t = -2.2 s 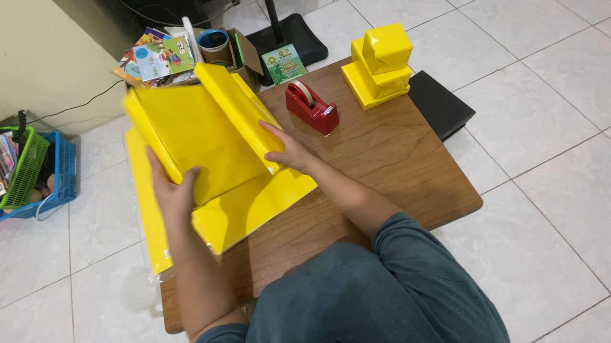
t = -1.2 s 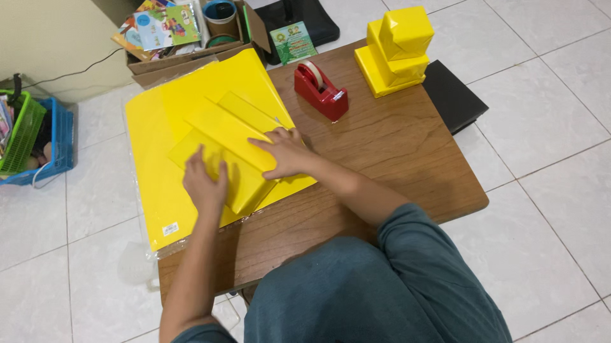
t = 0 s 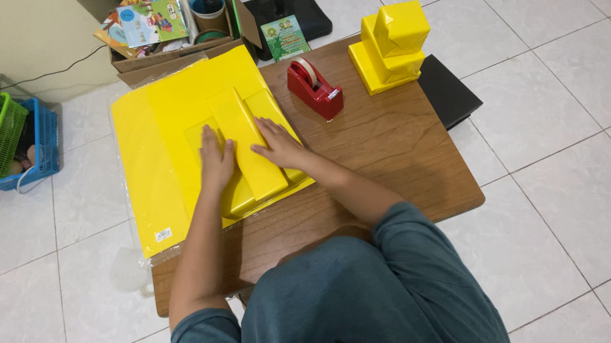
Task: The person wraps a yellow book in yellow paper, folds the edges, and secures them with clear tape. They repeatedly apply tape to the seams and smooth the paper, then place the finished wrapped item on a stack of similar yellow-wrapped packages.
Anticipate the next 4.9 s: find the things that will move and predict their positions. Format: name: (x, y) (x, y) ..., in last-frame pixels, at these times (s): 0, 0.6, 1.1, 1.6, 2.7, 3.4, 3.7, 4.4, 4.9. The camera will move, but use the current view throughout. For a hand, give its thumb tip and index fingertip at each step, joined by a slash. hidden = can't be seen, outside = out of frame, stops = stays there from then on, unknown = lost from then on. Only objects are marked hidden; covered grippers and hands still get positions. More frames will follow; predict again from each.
long narrow yellow-wrapped box: (248, 144) (253, 152) (255, 154) (278, 141) stops
left hand: (232, 144)/(208, 129) (239, 152)/(219, 135) (244, 147)/(222, 131) (276, 136)/(250, 121) (271, 143)/(245, 118) (274, 159)/(272, 144) (274, 159)/(272, 143) (275, 158)/(273, 142) (274, 154)/(271, 138)
right hand: (251, 148)/(256, 116) (258, 155)/(259, 125) (268, 176)/(260, 148) (298, 151)/(293, 128) (309, 131)/(305, 109) (327, 88)/(330, 93) (325, 88)/(328, 93) (335, 99)/(335, 105) (330, 104)/(335, 107)

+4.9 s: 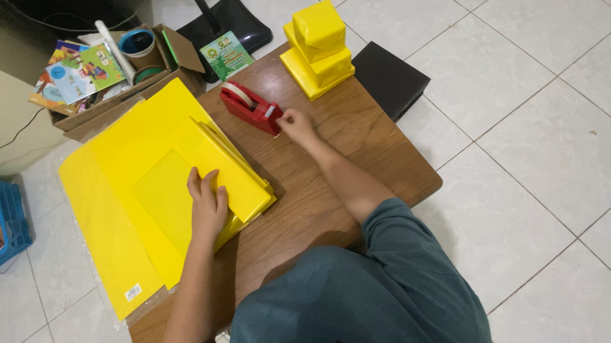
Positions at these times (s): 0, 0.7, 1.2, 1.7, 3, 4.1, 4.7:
piece of clear tape: (277, 119) (235, 151) (214, 171) (205, 180) (207, 178) hidden hidden
left hand: (222, 188)/(216, 171) (227, 189)/(220, 173) (220, 189)/(208, 173) (202, 181)/(202, 180) (204, 181)/(204, 184) (244, 186)/(221, 163) (272, 203)/(264, 178)
right hand: (278, 120)/(284, 122) (238, 151)/(242, 154) (219, 170)/(224, 166) (208, 181)/(210, 175) (212, 168)/(202, 150) (268, 106)/(272, 102) (264, 105)/(273, 107)

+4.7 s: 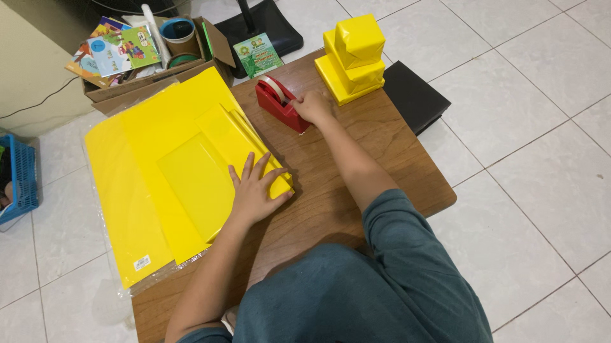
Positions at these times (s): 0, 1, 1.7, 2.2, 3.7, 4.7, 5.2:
piece of clear tape: hidden (305, 111) (316, 120) (269, 133) (251, 135) (251, 140) (253, 142)
left hand: (291, 196)/(285, 171) (293, 192)/(279, 160) (264, 170)/(245, 149) (247, 147)/(226, 129) (242, 131)/(235, 126) (243, 138)/(194, 123) (243, 139)/(204, 126)
right hand: (290, 102)/(298, 105) (308, 112)/(317, 121) (308, 118)/(320, 126) (275, 138)/(281, 140) (260, 132)/(253, 114) (259, 136)/(255, 121) (258, 139)/(252, 130)

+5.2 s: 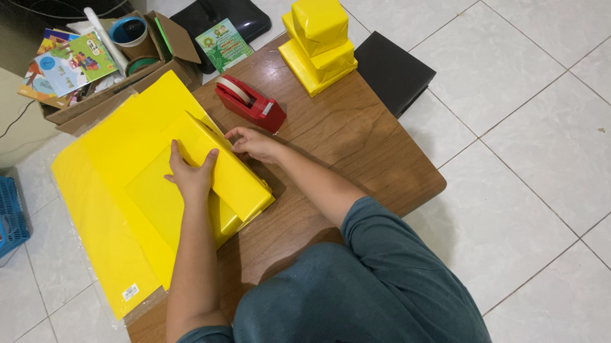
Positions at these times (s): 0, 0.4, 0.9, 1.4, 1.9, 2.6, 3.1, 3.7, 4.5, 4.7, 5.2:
long narrow yellow-wrapped box: (224, 166) (222, 166) (222, 168) (222, 167) (224, 167) (222, 169) (217, 169) stops
left hand: (216, 151)/(172, 143) (216, 151)/(173, 143) (218, 153)/(176, 146) (219, 152)/(177, 145) (219, 154)/(176, 150) (209, 167)/(187, 149) (206, 175)/(184, 157) (202, 181)/(187, 162) (205, 182)/(181, 159) stops
right hand: (233, 147)/(227, 138) (232, 149)/(233, 143) (226, 148)/(223, 141) (227, 149)/(219, 153) (233, 156)/(228, 146) (216, 179)/(211, 150) (228, 189)/(218, 164) (247, 205)/(230, 182) (268, 108)/(267, 100) (261, 101)/(267, 101) (259, 107)/(267, 111)

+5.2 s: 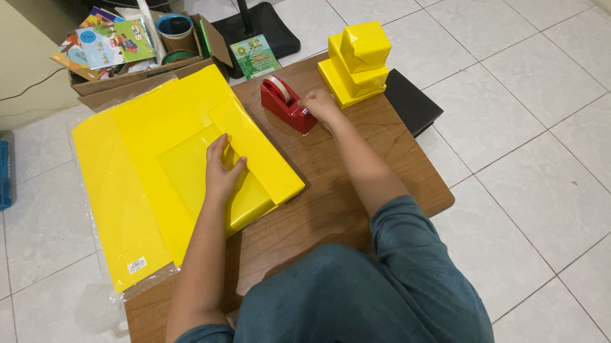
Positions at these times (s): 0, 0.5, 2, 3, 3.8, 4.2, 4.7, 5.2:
piece of clear tape: hidden (310, 112) (237, 161) (226, 163) (231, 165) hidden hidden hidden
left hand: (245, 159)/(226, 134) (243, 160)/(220, 138) (232, 161)/(231, 165) (230, 164)/(227, 169) (230, 166)/(227, 166) (224, 169)/(222, 160) (236, 173)/(230, 158) (244, 178)/(237, 158)
right hand: (300, 103)/(305, 108) (311, 113)/(313, 117) (240, 158)/(232, 134) (226, 150)/(223, 138) (234, 165)/(227, 132) (241, 161)/(226, 135) (236, 162)/(225, 136) (255, 155)/(246, 131)

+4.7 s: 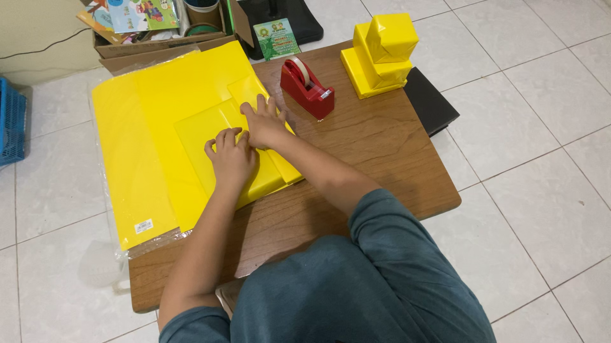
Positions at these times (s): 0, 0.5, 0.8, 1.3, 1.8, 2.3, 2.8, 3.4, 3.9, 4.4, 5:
piece of clear tape: hidden hidden hidden hidden hidden hidden (326, 95) (325, 100) (325, 102) (281, 122) (253, 136)
left hand: (250, 150)/(246, 134) (257, 156)/(252, 136) (263, 156)/(254, 137) (262, 153)/(251, 131) (260, 156)/(255, 142) (260, 160)/(253, 144) (261, 160)/(253, 145) (260, 159)/(252, 143) (228, 151)/(218, 135) (256, 143)/(248, 125) (245, 138)/(246, 139)
right hand: (251, 139)/(244, 112) (270, 135)/(264, 110) (270, 135)/(265, 110) (283, 141)/(284, 114) (284, 139)/(284, 114) (319, 85)/(322, 91) (330, 95)/(339, 105) (325, 103)/(340, 117) (326, 106)/(337, 115) (283, 121)/(296, 133) (258, 133)/(272, 135)

